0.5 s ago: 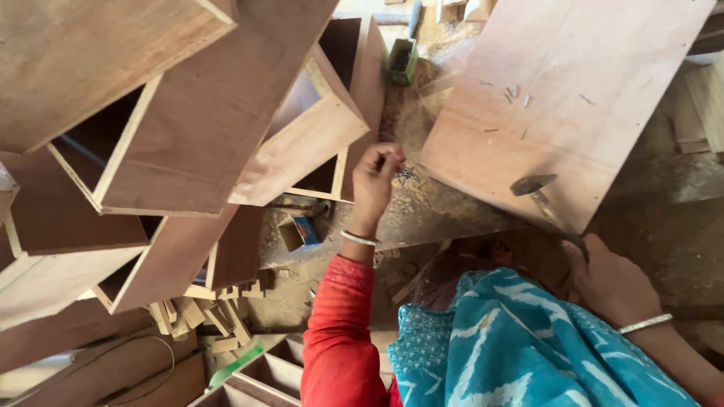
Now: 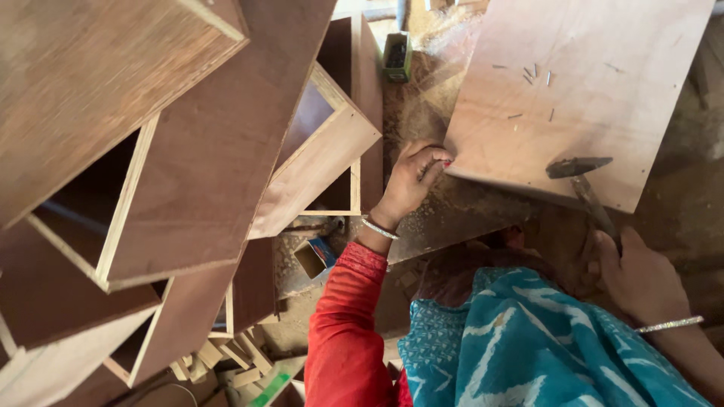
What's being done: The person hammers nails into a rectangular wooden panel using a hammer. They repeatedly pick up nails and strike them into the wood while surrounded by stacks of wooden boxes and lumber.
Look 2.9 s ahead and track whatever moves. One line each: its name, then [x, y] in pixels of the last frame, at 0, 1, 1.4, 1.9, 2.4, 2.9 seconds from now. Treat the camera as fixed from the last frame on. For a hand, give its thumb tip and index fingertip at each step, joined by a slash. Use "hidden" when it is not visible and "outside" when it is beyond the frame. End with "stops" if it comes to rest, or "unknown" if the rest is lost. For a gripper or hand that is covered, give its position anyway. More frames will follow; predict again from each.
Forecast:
hammer with wooden handle: [587, 192] [584, 199] [495, 186] [500, 183] [479, 179] [478, 175]
left hand: [443, 165]/[446, 158] [444, 166]/[446, 157] [445, 164]/[444, 157] [437, 154]/[438, 139] [440, 146]/[447, 121] [441, 148]/[448, 123]
right hand: [601, 236]/[620, 249] [591, 243]/[610, 258] [518, 218]/[540, 222] [522, 216]/[547, 220] [506, 211]/[524, 211] [507, 217]/[529, 210]

